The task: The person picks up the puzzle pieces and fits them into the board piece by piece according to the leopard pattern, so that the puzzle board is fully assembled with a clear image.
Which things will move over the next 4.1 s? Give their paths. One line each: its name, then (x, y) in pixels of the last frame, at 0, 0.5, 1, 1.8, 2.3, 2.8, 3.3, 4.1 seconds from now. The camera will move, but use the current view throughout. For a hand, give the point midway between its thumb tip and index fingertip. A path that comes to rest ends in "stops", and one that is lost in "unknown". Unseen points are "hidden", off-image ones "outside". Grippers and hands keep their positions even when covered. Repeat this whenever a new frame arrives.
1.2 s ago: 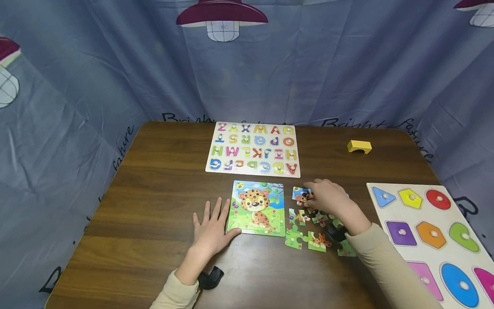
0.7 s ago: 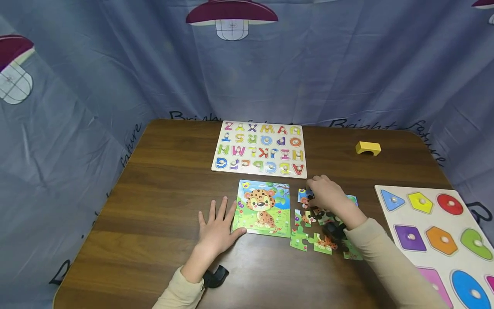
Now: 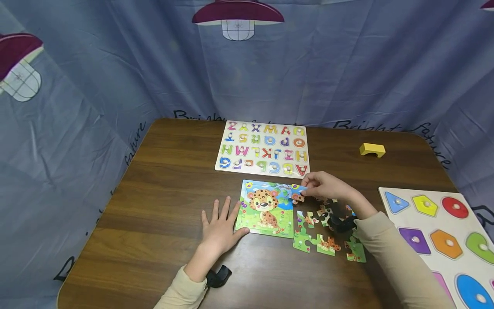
blue corner puzzle piece with leopard ear: (296, 193) (262, 191) (253, 191) stops
right hand: (308, 192) (272, 189) (260, 189) (261, 189) (262, 188) (303, 187) (338, 197) (338, 197)

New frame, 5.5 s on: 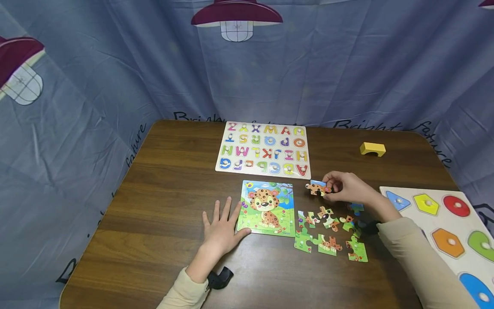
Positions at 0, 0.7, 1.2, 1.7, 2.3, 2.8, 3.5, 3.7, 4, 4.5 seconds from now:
puzzle piece with leopard forehead and sky: (319, 188) (266, 194) (265, 192) stops
blue corner puzzle piece with leaves: (357, 208) (357, 208) (357, 208) (357, 208) (357, 208) (355, 203) (355, 205) (356, 205) (349, 199) (304, 194)
right hand: (329, 192) (280, 195) (277, 193) (278, 193) (348, 197) (363, 205) (364, 207) (364, 208) (357, 203) (314, 196)

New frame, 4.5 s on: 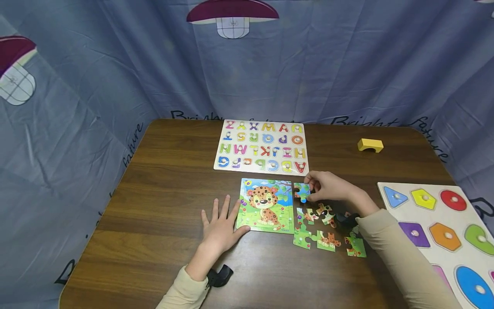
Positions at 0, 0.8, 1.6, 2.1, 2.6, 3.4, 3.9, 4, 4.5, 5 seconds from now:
blue corner puzzle piece with leaves: (303, 191) (284, 191) (282, 189) stops
puzzle piece with purple flowers: (304, 215) (304, 215) (304, 215) (304, 215) (304, 215) (304, 215) (304, 214) (304, 215) (305, 214) (284, 206)
right hand: (313, 193) (289, 192) (286, 191) (284, 191) (283, 193) (311, 207) (315, 219) (315, 219) (315, 218) (295, 211)

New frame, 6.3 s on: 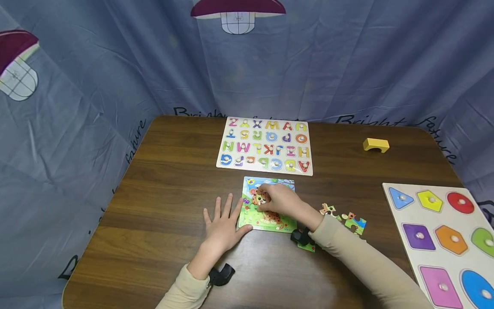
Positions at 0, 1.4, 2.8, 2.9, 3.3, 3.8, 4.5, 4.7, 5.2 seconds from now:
puzzle piece with leopard face: (328, 210) hidden (331, 214) (331, 214) (332, 214) (333, 214) (297, 199) (281, 200) (267, 201)
right hand: (263, 202) (292, 203) (337, 218) (338, 217) (339, 217) (341, 218) (307, 199) (289, 200) (275, 203)

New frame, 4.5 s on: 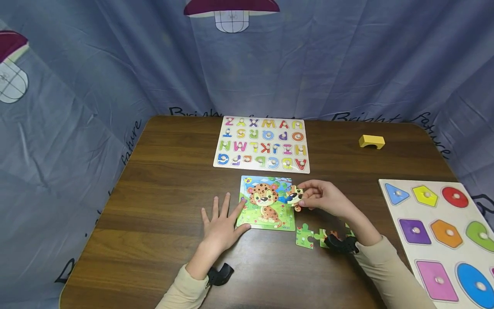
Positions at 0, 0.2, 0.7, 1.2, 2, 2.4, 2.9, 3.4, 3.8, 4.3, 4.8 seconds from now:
puzzle piece with leopard face: (294, 197) (278, 198) (265, 200) stops
puzzle piece with blue pond and grass: hidden (354, 221) (354, 221) (354, 221) (354, 221) (354, 221) (354, 221) (354, 222) (353, 219) (306, 208) (284, 203)
right hand: (304, 197) (286, 198) (272, 201) (272, 200) (272, 201) (291, 203) (357, 215) (365, 224) (365, 224) (318, 210) (293, 204)

